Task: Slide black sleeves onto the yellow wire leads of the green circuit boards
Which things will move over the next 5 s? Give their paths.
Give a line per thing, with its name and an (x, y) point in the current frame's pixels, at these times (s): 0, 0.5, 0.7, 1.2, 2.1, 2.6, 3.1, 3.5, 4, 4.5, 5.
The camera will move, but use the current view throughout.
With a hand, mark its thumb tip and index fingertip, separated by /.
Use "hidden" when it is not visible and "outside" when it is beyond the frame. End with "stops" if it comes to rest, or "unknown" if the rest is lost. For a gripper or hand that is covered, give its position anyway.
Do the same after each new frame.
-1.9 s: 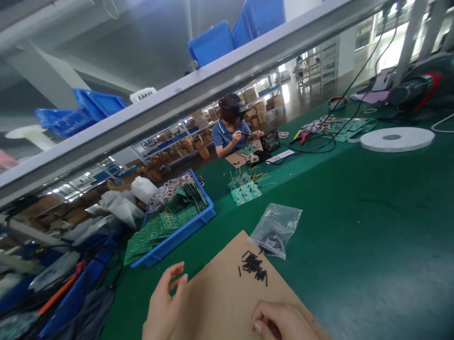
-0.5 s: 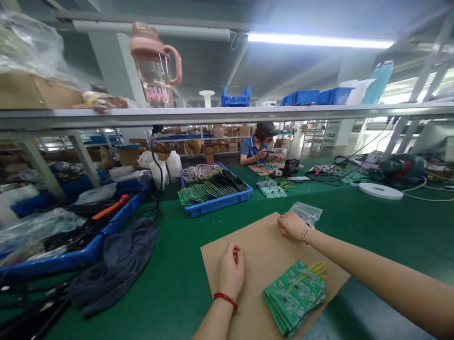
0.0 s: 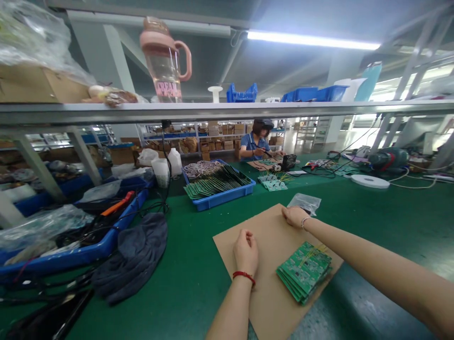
left hand: (250, 239)/(252, 237) (251, 240)/(253, 240) (251, 240)/(254, 240) (253, 239)/(252, 241) (308, 258)/(306, 257) (303, 253)/(305, 261) (298, 251)/(301, 257) (307, 253)/(311, 258) (304, 247)/(306, 255) (312, 256)/(313, 259) (308, 254)/(307, 260)
right hand: (283, 219)/(284, 215) (288, 217)/(287, 219) (290, 217)/(287, 219) (288, 210)/(286, 212) (316, 224)/(312, 223) (319, 228)/(314, 228) (321, 223)/(317, 222) (321, 224)/(317, 222) (321, 223)/(318, 221) (318, 227)/(314, 225) (318, 226)/(315, 225)

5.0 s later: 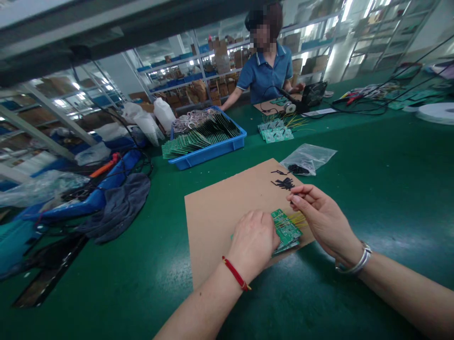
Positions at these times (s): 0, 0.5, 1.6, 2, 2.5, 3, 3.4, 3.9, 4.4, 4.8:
short black sleeve: (291, 195) (297, 201) (304, 199) (294, 199) (286, 210) (284, 213) (284, 213) (285, 214) (281, 211) (274, 205)
left hand: (271, 225)/(270, 229) (271, 224)/(271, 229) (265, 215)/(270, 216) (275, 218)/(271, 227) (277, 219)/(275, 230) (276, 219)/(275, 229) (276, 218)/(274, 229) (276, 219)/(275, 229) (278, 221)/(276, 226) (274, 217)/(273, 221)
right hand: (291, 196)/(292, 192) (296, 204)/(293, 200) (300, 200)/(299, 202) (293, 197)/(290, 195) (288, 203)/(289, 206) (287, 205)/(287, 209) (287, 205)/(289, 208) (286, 205)/(288, 208) (294, 198)/(284, 191) (293, 197)/(285, 188)

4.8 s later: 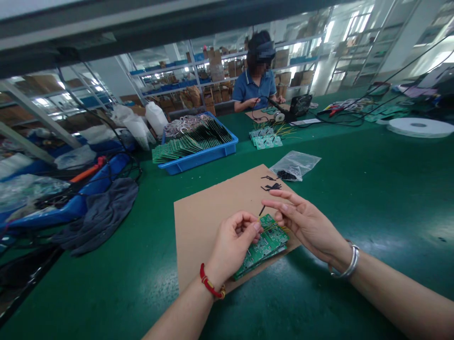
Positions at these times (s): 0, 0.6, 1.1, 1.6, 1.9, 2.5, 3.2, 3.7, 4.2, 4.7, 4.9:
short black sleeve: (262, 211) (252, 217) (255, 218) (261, 222) (262, 221) (263, 221) (259, 221) (255, 227) (251, 233) (246, 239) (246, 239)
short black sleeve: hidden hidden hidden (275, 208) (271, 212) (270, 214) (263, 220) (258, 227) (253, 233) (248, 239) (248, 239)
left hand: (262, 222)/(261, 226) (259, 224)/(253, 221) (262, 225)/(256, 223) (265, 228)/(261, 228) (264, 229)/(262, 229) (265, 230)/(263, 230) (263, 230)/(260, 225) (259, 233)/(261, 226) (256, 238)/(259, 230) (246, 240)/(253, 246) (234, 216)/(239, 211)
right hand: (279, 202)/(273, 193) (279, 203)/(276, 200) (284, 199)/(281, 194) (276, 207)/(279, 200) (275, 209)/(279, 202) (274, 211)/(278, 200) (264, 221)/(260, 216) (257, 222)/(253, 226) (255, 219)/(253, 225) (277, 177)/(269, 177) (277, 188)/(271, 187)

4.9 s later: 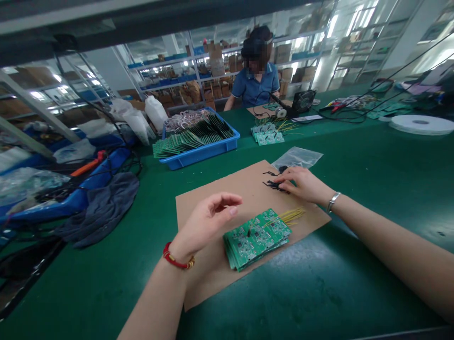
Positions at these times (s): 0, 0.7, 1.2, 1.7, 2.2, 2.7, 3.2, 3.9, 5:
short black sleeve: hidden hidden (289, 174) (303, 244) (307, 245) (309, 202) (303, 205) (301, 207) hidden
left hand: (238, 209)/(242, 204) (227, 195)/(228, 194) (227, 196)/(229, 193) (290, 250)/(300, 254) (294, 259)/(312, 253) (287, 220)/(282, 214) (281, 210)/(279, 217) (274, 214)/(278, 215) (277, 220)/(283, 220)
right hand: (279, 183)/(273, 182) (272, 184)/(273, 186) (288, 174)/(287, 177) (309, 238)/(308, 240) (307, 250)/(299, 246) (312, 198)/(307, 205) (305, 204)/(298, 209) (304, 211)/(299, 214) (291, 216)/(285, 216)

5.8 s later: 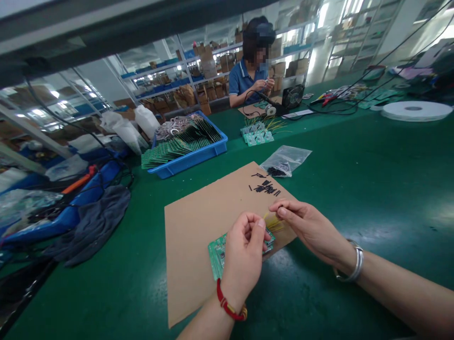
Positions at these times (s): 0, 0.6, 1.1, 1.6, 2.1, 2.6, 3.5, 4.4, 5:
stack of green circuit boards with yellow wires: (240, 248) (240, 248) (240, 248) (240, 248) (240, 248) (240, 248) (240, 248) (243, 246) (231, 237)
short black sleeve: (272, 211) (275, 214) (275, 215) (276, 213) (274, 218) (274, 219) (270, 217) (249, 231) (238, 223)
left hand: (263, 219)/(266, 227) (269, 223)/(270, 232) (268, 223)/(269, 233) (268, 224)/(269, 232) (269, 225)/(270, 234) (270, 225)/(271, 234) (275, 242)/(271, 227) (239, 273)/(225, 233) (219, 259)/(218, 226)
right hand: (278, 209)/(270, 210) (278, 209)/(272, 210) (277, 210)/(272, 212) (279, 209)/(274, 211) (276, 212)/(272, 215) (276, 212)/(272, 216) (268, 214)/(267, 218) (262, 177)/(251, 182) (271, 189)/(264, 190)

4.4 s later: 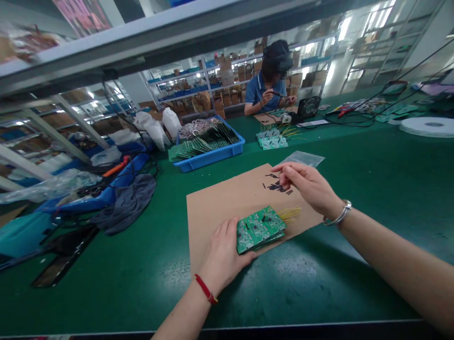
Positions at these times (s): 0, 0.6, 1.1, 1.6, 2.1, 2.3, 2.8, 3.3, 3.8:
stack of green circuit boards with yellow wires: (258, 230) (247, 223) (244, 223) stops
short black sleeve: (263, 219) (253, 213) (250, 214) (250, 207) hidden hidden hidden hidden hidden
short black sleeve: hidden hidden hidden (282, 178) (283, 183) (290, 180) (287, 186) (285, 189) (285, 189)
left hand: (254, 252)/(242, 218) (236, 240)/(235, 213) (232, 237)/(231, 212) (234, 233)/(240, 224) (263, 202)/(266, 206) (265, 200)/(267, 206) (284, 197)/(285, 204) (281, 194)/(282, 203) (280, 194)/(282, 203)
right hand: (281, 170)/(270, 175) (284, 188)/(278, 188) (283, 189)/(282, 190) (283, 180)/(280, 182) (285, 184)/(278, 184) (289, 180)/(285, 181) (288, 184)/(287, 187) stops

